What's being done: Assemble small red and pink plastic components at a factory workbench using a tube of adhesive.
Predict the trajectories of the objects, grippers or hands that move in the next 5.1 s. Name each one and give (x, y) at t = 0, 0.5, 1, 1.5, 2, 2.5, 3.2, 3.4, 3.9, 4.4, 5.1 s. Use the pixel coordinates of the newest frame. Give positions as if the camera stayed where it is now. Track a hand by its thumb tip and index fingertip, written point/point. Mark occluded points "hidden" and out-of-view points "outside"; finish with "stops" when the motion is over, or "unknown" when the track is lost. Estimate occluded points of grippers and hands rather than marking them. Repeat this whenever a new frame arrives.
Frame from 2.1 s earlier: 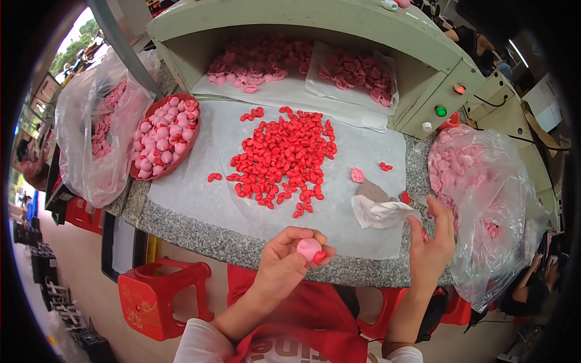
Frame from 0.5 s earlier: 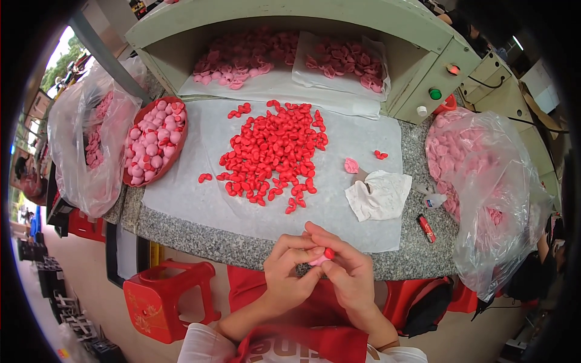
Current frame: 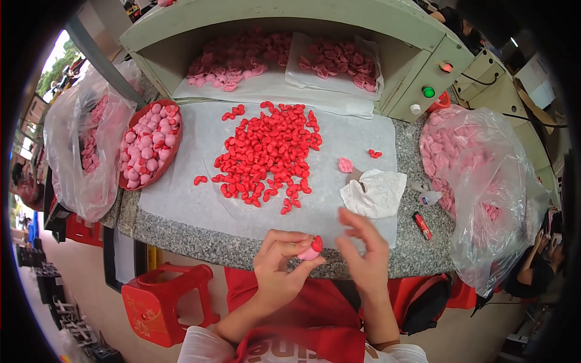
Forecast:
pink plastic shell with red piece attached: (310, 249) (310, 248) (309, 246) (308, 245) (306, 246) (318, 252) (325, 268) (321, 272) (323, 263) (322, 260) (317, 258)
crumpled white tissue: (373, 193) (325, 233) (307, 237) (377, 184) (378, 166) stops
small red-backed sandpaper piece: (399, 183) (399, 183) (399, 183) (399, 183) (399, 183) (403, 175) (355, 239) (350, 253) (343, 258) (327, 266) (315, 267)
left hand: (318, 259)/(309, 246) (313, 253)/(308, 243) (304, 255)/(300, 241) (315, 252)/(303, 241) (316, 260)/(301, 243) (326, 262)/(315, 245) (325, 281)/(326, 253) (315, 284)/(329, 257) (309, 262)/(335, 247) (305, 257)/(327, 244) (305, 260)/(324, 243)
right hand: (344, 237)/(344, 216) (336, 256)/(335, 242) (323, 262)/(320, 251) (379, 221)/(382, 209) (349, 227)/(347, 218) (404, 178)/(406, 172) (355, 240)/(360, 229) (348, 258)/(353, 244) (342, 264)/(352, 249) (346, 253)/(352, 251) (329, 258)/(333, 254)

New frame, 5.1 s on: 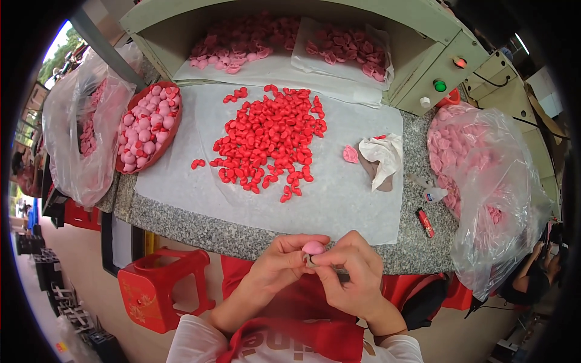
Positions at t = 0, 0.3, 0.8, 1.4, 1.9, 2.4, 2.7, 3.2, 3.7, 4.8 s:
pink plastic shell with red piece attached: (313, 250) (305, 240) (306, 240) (255, 210) hidden hidden hidden hidden hidden hidden
crumpled white tissue: (381, 157) (381, 157) (381, 157) (381, 157) (392, 141) stops
small red-backed sandpaper piece: (310, 260) (392, 221) (362, 236) (361, 188) (418, 134) (411, 118) stops
pink plastic shell: hidden hidden hidden hidden hidden hidden hidden (270, 51) (272, 215) (326, 229)
gray-brown sandpaper sheet: (374, 172) (374, 172) (374, 172) (374, 172) (388, 160) (383, 153) stops
left hand: (300, 252)/(321, 234) (318, 251)/(310, 227) (315, 245)/(310, 226) (259, 218)/(252, 197) (160, 121)/(149, 106) (206, 75)/(206, 63) (266, 59)/(264, 49) (268, 45)/(269, 42) (254, 211)/(281, 189) (314, 231)/(324, 212)
right hand: (326, 251)/(330, 248) (391, 222)/(399, 220) (362, 238)/(370, 231) (362, 188)/(366, 184) (421, 144)/(426, 134) outside (463, 352)/outside (505, 320)/(476, 353) (360, 201)/(353, 200) (359, 229)/(352, 203)

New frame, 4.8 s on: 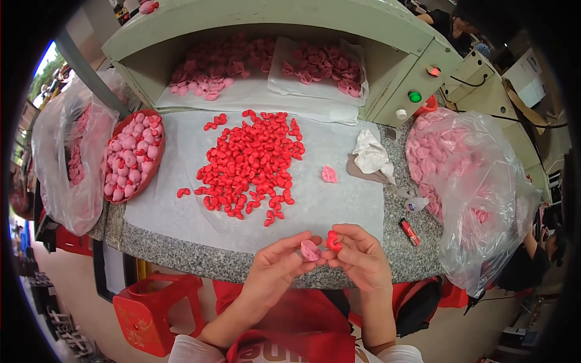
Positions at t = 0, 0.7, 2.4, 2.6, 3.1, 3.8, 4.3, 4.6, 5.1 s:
small curved red plastic piece: (333, 241) (313, 266) (322, 268) (320, 267) (315, 260) (307, 256) (299, 258) (300, 260) (306, 254)
left hand: (299, 253)/(307, 234) (297, 270)/(298, 245) (304, 263)/(306, 253) (305, 263)/(305, 254) (303, 257)/(305, 246) (299, 255)/(302, 231) (294, 263)/(296, 237) (295, 264)/(300, 239) (296, 252)/(298, 230)
right hand: (342, 248)/(333, 222) (310, 277)/(319, 249) (312, 274)/(323, 262) (310, 271)/(320, 258) (315, 257)/(319, 250) (315, 261)/(319, 232) (305, 263)/(308, 240) (305, 264)/(308, 245) (310, 253)/(310, 236)

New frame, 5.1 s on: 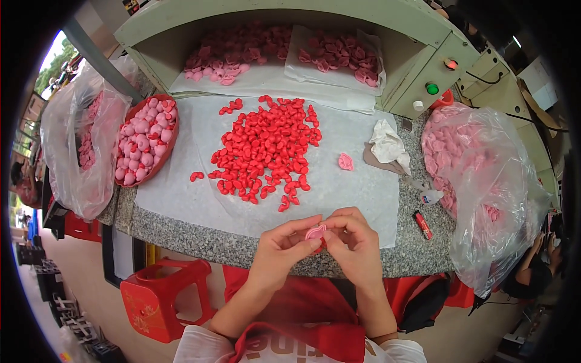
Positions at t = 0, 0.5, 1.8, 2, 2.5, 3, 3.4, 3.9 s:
pink plastic shell: (315, 232) (313, 239) (331, 233) (322, 233) (315, 235) (316, 238) stops
small curved red plastic piece: (320, 241) (324, 243) (330, 245) (321, 245) (313, 248) (312, 251) stops
translucent glue bottle with nozzle: (431, 196) (431, 196) (433, 196) (417, 207) (373, 287) (358, 296) stops
left hand: (311, 239)/(314, 216) (306, 235)/(320, 224) (307, 235)/(325, 215) (299, 233)/(317, 215) (291, 235)/(311, 218) (292, 237)/(313, 221) stops
right hand: (325, 241)/(325, 222) (323, 249)/(327, 232) (424, 200)/(439, 200) (409, 206)/(422, 200) (362, 292)/(378, 265) (341, 291)/(354, 274) stops

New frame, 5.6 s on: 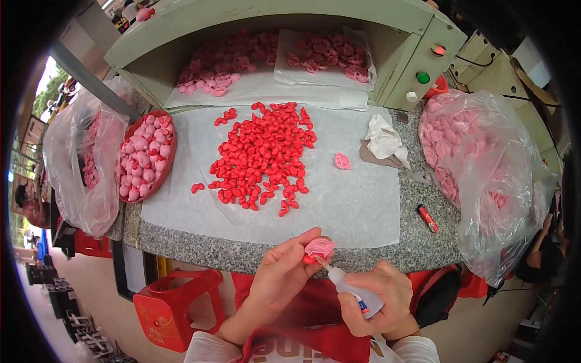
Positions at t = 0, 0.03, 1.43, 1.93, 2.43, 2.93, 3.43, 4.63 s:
pink plastic shell: (319, 246) (318, 246) (314, 247) (312, 246) (317, 247) (309, 243) stops
translucent glue bottle with nozzle: (357, 293) (357, 293) (371, 285) (372, 285) (362, 288) (371, 287) (369, 290) (361, 294)
left hand: (296, 245)/(315, 229) (296, 245)/(315, 229) (290, 246)/(310, 229) (288, 245)/(308, 228) (293, 245)/(312, 228) (284, 241)/(304, 225) stops
right hand: (341, 290)/(352, 272) (341, 290)/(352, 272) (357, 283)/(368, 265) (360, 283)/(370, 267) (347, 285)/(358, 267) (363, 286)/(370, 272) (355, 287)/(367, 271) (350, 289)/(356, 274)

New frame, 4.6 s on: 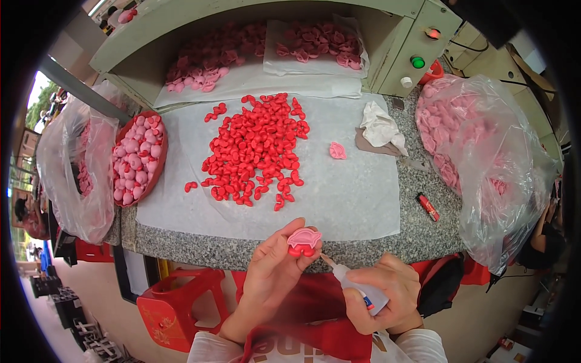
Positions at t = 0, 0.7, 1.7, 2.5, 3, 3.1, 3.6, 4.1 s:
translucent glue bottle with nozzle: (361, 290) (359, 291) (362, 288) (370, 294) (355, 297) (354, 297) (355, 298) (350, 296)
right hand: (350, 285)/(356, 270) (350, 290)/(353, 277) (347, 284)/(356, 265) (359, 291)/(367, 278) (340, 294)/(348, 278) (339, 293)/(347, 276) (340, 295)/(347, 278) (336, 293)/(343, 276)

